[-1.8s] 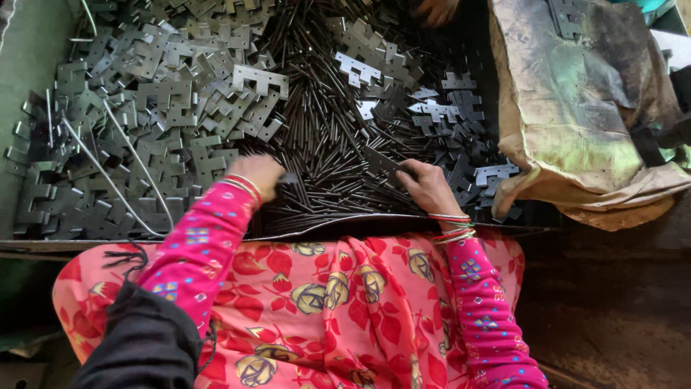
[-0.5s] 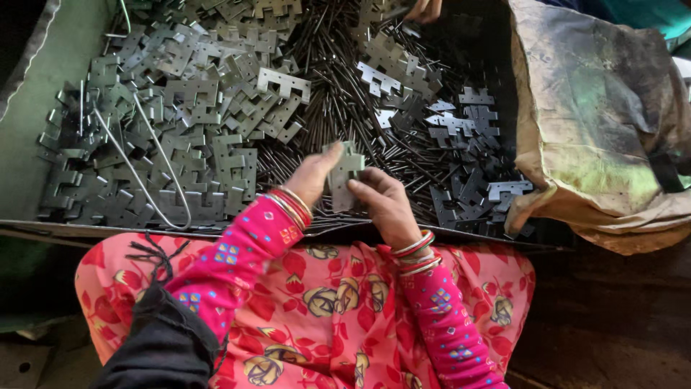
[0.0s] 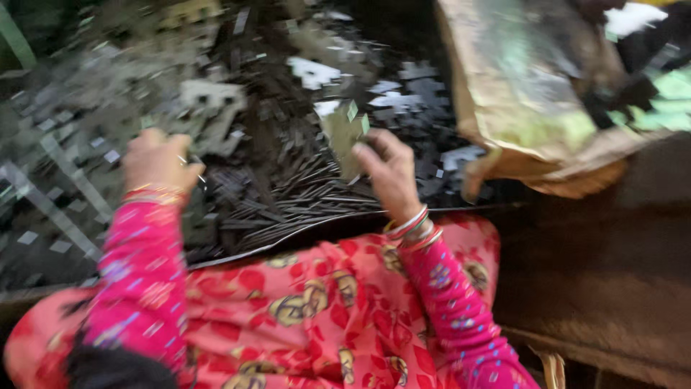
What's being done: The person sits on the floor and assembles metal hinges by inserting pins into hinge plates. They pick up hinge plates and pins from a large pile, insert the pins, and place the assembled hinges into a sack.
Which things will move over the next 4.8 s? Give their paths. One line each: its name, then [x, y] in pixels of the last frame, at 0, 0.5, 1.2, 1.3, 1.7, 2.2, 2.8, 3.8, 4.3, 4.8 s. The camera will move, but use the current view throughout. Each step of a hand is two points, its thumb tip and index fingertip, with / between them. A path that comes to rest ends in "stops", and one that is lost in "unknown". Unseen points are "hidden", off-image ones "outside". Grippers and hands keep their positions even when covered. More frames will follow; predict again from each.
notched steel hinge plate: [341, 140] [532, 85] hidden hidden hidden hidden hidden hidden hidden hidden
notched steel hinge plate: [356, 135] [544, 86] hidden hidden hidden hidden hidden hidden hidden hidden
steel hinge pin: [351, 135] [540, 85] hidden hidden hidden hidden hidden hidden hidden hidden
notched steel hinge plate: hidden [220, 126] [176, 137] [233, 140] [293, 208] [201, 145] [254, 180] [342, 143] [525, 75] [523, 74]
notched steel hinge plate: hidden hidden hidden hidden [382, 138] [365, 157] [271, 178] [358, 139] [538, 77] [535, 78]
steel hinge pin: hidden hidden hidden hidden hidden [223, 158] [266, 177] [354, 141] [533, 76] [531, 75]
left hand: [194, 170]/[183, 154] [222, 131]/[226, 106] [163, 110]/[190, 118] [252, 156]/[254, 155] [287, 220]/[286, 209] [217, 128]/[229, 129] [240, 149]/[275, 150] [207, 182]/[181, 180] [204, 199]/[174, 171] [212, 154]/[216, 152]
right hand: [361, 150]/[362, 144] [553, 78]/[590, 72] [394, 177]/[406, 173] [391, 165]/[396, 163] [392, 149]/[397, 127] [369, 164]/[370, 155] [289, 188]/[293, 172] [365, 150]/[366, 143] [542, 62]/[559, 65] [405, 146]/[418, 139]

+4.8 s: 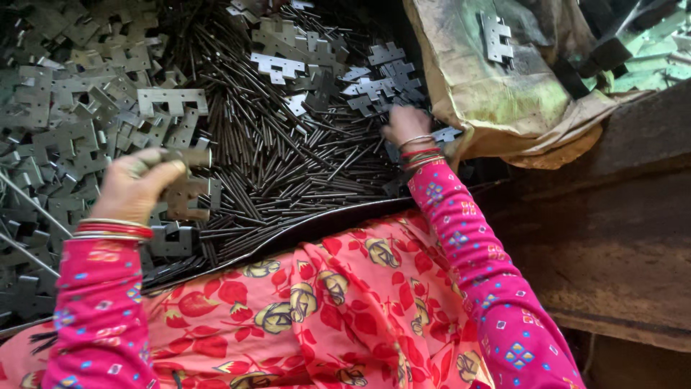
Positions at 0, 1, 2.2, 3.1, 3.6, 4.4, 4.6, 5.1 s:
notched steel hinge plate: [189, 184] [262, 206] [186, 170] [234, 188] [235, 193] [247, 191] [261, 194] [509, 51]
notched steel hinge plate: hidden hidden [305, 144] [248, 180] [306, 142] [262, 186] [275, 186] [523, 53]
steel hinge pin: hidden hidden [203, 167] [242, 176] [251, 191] [257, 186] [270, 186] [518, 52]
left hand: [174, 165]/[179, 163] [249, 202]/[251, 199] [190, 148]/[210, 144] [211, 154]/[244, 155] [235, 169]/[246, 158] [226, 162]/[254, 165] [221, 162]/[260, 167] [253, 179]/[260, 174]
right hand: [382, 129]/[394, 121] [329, 166]/[334, 159] [306, 138]/[304, 126] [253, 190]/[256, 187] [304, 144]/[311, 116] [257, 204]/[259, 183] [290, 191]/[285, 176] [519, 51]/[543, 40]

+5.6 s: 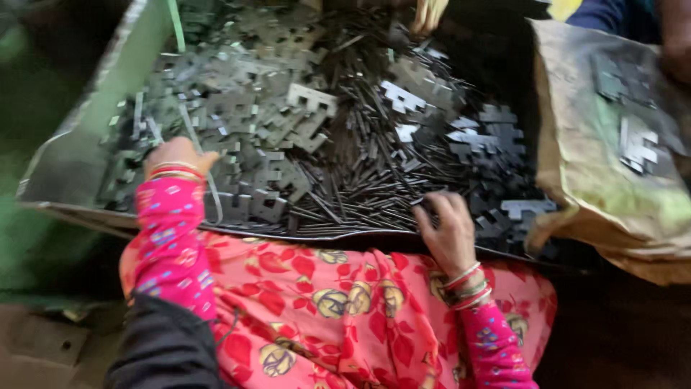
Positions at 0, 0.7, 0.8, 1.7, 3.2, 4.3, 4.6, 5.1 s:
U-shaped bent wire rod: [192, 146] [166, 141] [149, 129] [408, 204] [460, 167] [415, 133] [389, 125] [356, 110]
left hand: [220, 155]/[192, 154] [191, 167]/[141, 151] [170, 154]/[127, 149] [380, 199]/[401, 186] [327, 197]/[319, 197] [322, 202]/[311, 205] stops
right hand: [423, 207]/[433, 196] [409, 211]/[416, 208] [410, 209]/[419, 206] [499, 214]/[501, 220] [455, 137]/[474, 152] [399, 125]/[416, 131] [375, 119]/[392, 124] [336, 105]/[357, 99]

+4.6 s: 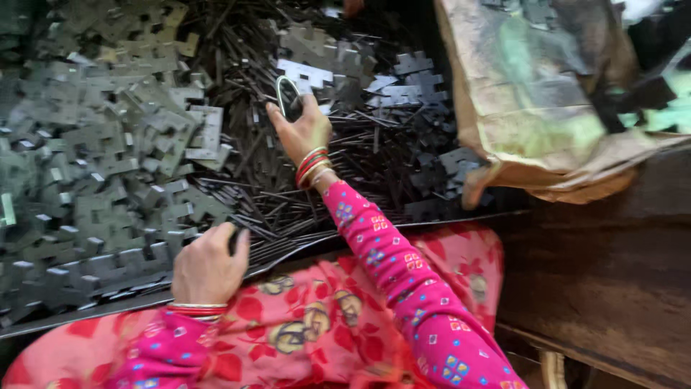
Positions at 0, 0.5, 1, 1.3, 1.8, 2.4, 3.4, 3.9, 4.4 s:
U-shaped bent wire rod: [294, 108] [233, 122] [292, 163] [356, 173] [259, 180] [377, 89] [333, 133] [395, 147] [383, 106]
left hand: [244, 230]/[231, 235] [244, 229]/[229, 238] [242, 233]/[233, 234] [244, 236]/[234, 240] [244, 235]/[232, 237] [244, 233]/[232, 233] [237, 237]/[226, 238] [234, 241]/[222, 239] [239, 237]/[228, 233]
right hand: [274, 104]/[298, 104] [204, 124]/[230, 108] [247, 192]/[236, 167] [327, 190]/[333, 175] [213, 190]/[235, 169] [347, 94]/[351, 88] [313, 162]/[310, 146] [371, 134]/[388, 132] [348, 130]/[353, 116]

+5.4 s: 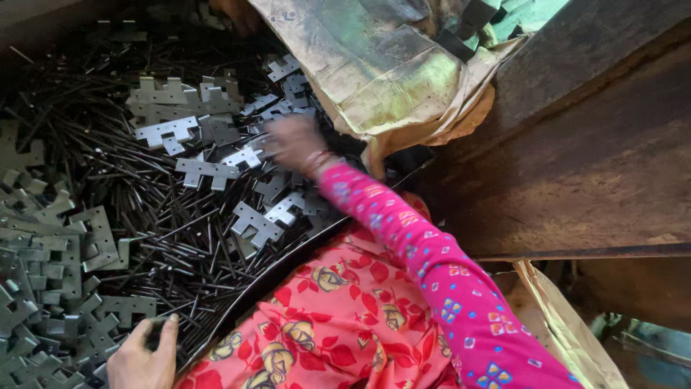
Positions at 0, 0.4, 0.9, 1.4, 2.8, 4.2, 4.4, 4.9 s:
U-shaped bent wire rod: [286, 140] [242, 180] [260, 154] [239, 180] [137, 239] outside outside outside
left hand: [173, 321]/[161, 323] [172, 321]/[160, 321] [173, 320]/[156, 321] [173, 318]/[160, 318] [169, 315]/[163, 319] outside outside outside
right hand: [258, 143]/[268, 139] [222, 184]/[239, 177] [234, 173]/[238, 152] [212, 188]/[235, 165] [116, 239]/[143, 207] outside outside [140, 284]/[80, 280]

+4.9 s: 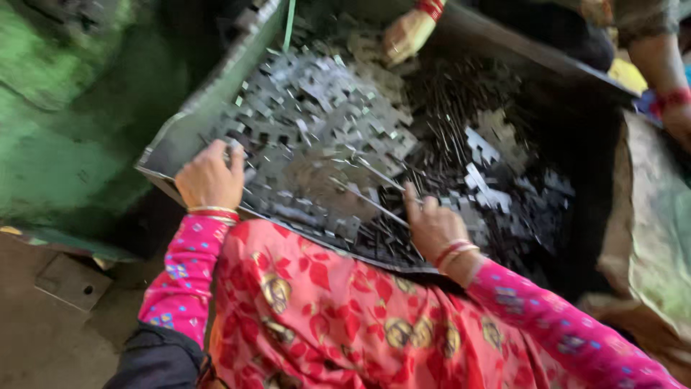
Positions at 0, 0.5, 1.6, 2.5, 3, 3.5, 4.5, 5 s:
U-shaped bent wire rod: [380, 192] [307, 204] [478, 195] [503, 275] stops
notched steel hinge plate: hidden hidden hidden hidden [414, 184] [371, 169] [367, 206] [397, 222]
steel hinge pin: hidden hidden hidden hidden [419, 196] [381, 183] [379, 211] [410, 223]
notched steel hinge plate: hidden hidden hidden [453, 224] [453, 224] [453, 224] [429, 221] [426, 218]
left hand: [236, 140]/[226, 149] [230, 143]/[216, 141] [232, 146]/[219, 152] [329, 157]/[321, 144] [413, 192]/[415, 180] [374, 157]/[380, 161] [380, 188]/[386, 192] [397, 191]/[419, 204]
right hand: [418, 214]/[407, 177] [310, 199]/[297, 172] [461, 218]/[462, 175] [455, 232]/[462, 214] [450, 239]/[461, 224] [444, 243]/[456, 227] [439, 224]/[448, 219] [430, 216]/[437, 215]

